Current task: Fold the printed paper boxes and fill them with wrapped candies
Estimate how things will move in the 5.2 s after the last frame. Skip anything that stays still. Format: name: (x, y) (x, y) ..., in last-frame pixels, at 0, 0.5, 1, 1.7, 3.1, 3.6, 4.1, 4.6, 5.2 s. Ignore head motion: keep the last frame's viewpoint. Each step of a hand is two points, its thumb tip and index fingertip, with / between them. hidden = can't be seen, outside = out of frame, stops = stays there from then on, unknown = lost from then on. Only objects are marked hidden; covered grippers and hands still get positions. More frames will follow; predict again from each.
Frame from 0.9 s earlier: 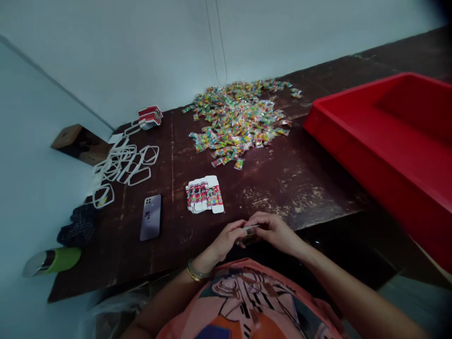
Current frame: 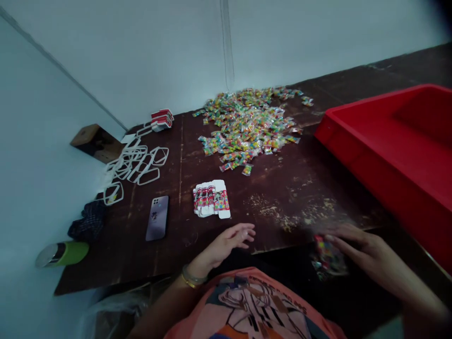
colorful printed candy box: (221, 200) (220, 205) (255, 248) (257, 249) (243, 258) (222, 244) (250, 246) (250, 251) (250, 247)
wrapped candy packet: (247, 169) (247, 169) (247, 169) (247, 169) (247, 169) (259, 213) (257, 233) hidden hidden
left hand: (246, 234)/(254, 230) (210, 227)/(219, 227) (261, 252)/(260, 241) (255, 249)/(250, 230) (245, 260)/(246, 231) (226, 253)/(229, 241) (257, 253)/(257, 238) (243, 238)/(255, 246) (248, 244)/(254, 240)
right hand: (320, 239)/(310, 233) (232, 222)/(225, 219) (256, 239)/(255, 235) (265, 244)/(263, 229) (248, 216)/(242, 215) (260, 228)/(251, 219) (266, 235)/(262, 227) (261, 241)/(256, 233) (253, 241)/(243, 241)

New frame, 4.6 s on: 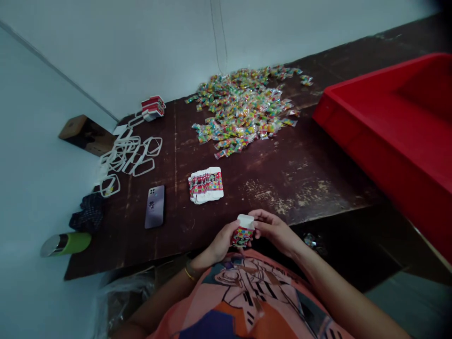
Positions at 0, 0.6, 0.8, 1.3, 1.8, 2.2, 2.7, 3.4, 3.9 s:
colorful printed candy box: (243, 233) (242, 229) (239, 231) (301, 228) hidden hidden hidden hidden hidden
colorful printed candy box: hidden hidden hidden (213, 182) (210, 182) (220, 219) (236, 237) (244, 245) (242, 246)
left hand: (237, 221)/(250, 229) (241, 226)/(248, 223) (241, 225)/(250, 223) (235, 216)/(247, 215) (210, 217)/(219, 217) (222, 224)/(229, 213) (251, 242)/(245, 241) (244, 237)/(242, 221) (241, 236)/(250, 227)
right hand: (254, 223)/(250, 216) (245, 223)/(236, 224) (245, 221)/(237, 220) (298, 219)/(289, 214) (211, 188)/(208, 178) (228, 223)/(222, 216) (241, 234)/(246, 236) (247, 238)/(246, 236) (244, 231)/(240, 236)

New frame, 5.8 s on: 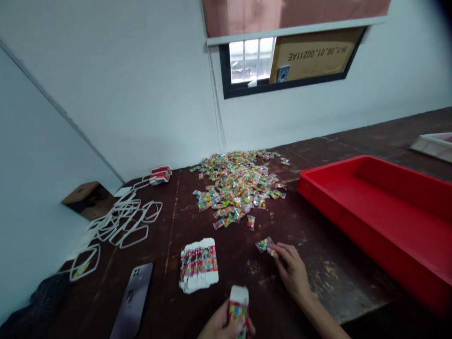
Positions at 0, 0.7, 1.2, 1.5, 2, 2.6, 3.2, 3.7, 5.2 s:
colorful printed candy box: (238, 311) outside outside outside outside outside (304, 315) hidden hidden
colorful printed candy box: hidden hidden hidden hidden hidden hidden (199, 266) (198, 295) hidden
left hand: (243, 317)/(248, 307) outside/(264, 331) outside outside unknown
right hand: (275, 257)/(271, 250) (265, 332)/(261, 333) outside outside outside outside (314, 315)/(307, 301) (221, 299)/(212, 300) unknown

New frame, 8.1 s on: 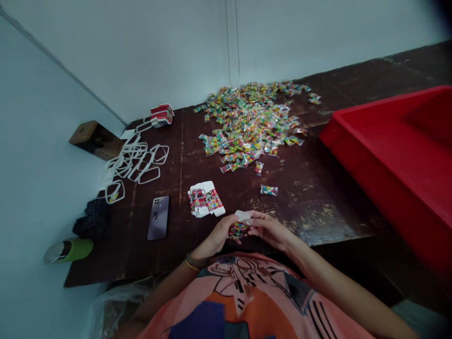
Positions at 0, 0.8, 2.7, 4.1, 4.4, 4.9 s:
colorful printed candy box: (240, 227) (265, 237) hidden hidden hidden hidden
colorful printed candy box: (215, 202) (215, 202) hidden (235, 249) (226, 229) (239, 229)
wrapped candy packet: (269, 190) (269, 190) (269, 190) (267, 189) (256, 222) hidden
left hand: (238, 217)/(246, 219) (250, 226)/(258, 220) (245, 210)/(246, 200) (233, 255)/(242, 239) (232, 233)/(231, 224) (235, 217)/(245, 223)
right hand: (248, 222)/(244, 218) (275, 228)/(266, 224) (243, 230)/(238, 224) (268, 199)/(262, 191) (256, 223)/(255, 222) (248, 218)/(242, 216)

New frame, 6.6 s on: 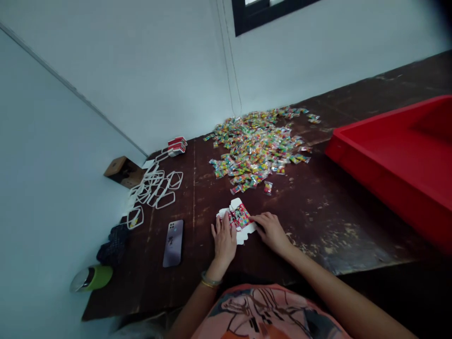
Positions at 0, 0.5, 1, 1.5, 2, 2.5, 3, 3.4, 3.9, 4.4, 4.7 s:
colorful printed candy box: hidden hidden hidden (254, 257) (259, 256) (264, 276) (261, 280) (256, 279) (238, 256) (261, 245) (260, 251)
stack of flat printed boxes: (235, 221) (239, 218) (243, 218) (247, 218) stops
wrapped candy packet: hidden hidden hidden hidden hidden hidden hidden hidden (283, 178) (272, 240) (264, 233)
left hand: (234, 227)/(229, 212) (247, 232)/(237, 212) (249, 232)/(238, 213) (268, 265)/(268, 256) (262, 259)/(254, 241) (261, 267)/(263, 266) (255, 271)/(261, 247) (259, 281)/(261, 247) (238, 263)/(238, 254) (271, 257)/(267, 240) (270, 267)/(267, 247)
right hand: (253, 227)/(246, 218) (254, 212)/(258, 208) (264, 210)/(260, 209) (259, 261)/(257, 253) (264, 252)/(266, 249) (268, 267)/(265, 264) (264, 268)/(253, 269) (260, 277)/(249, 278) (284, 179)/(282, 176) (278, 246)/(273, 242) (268, 234)/(266, 231)

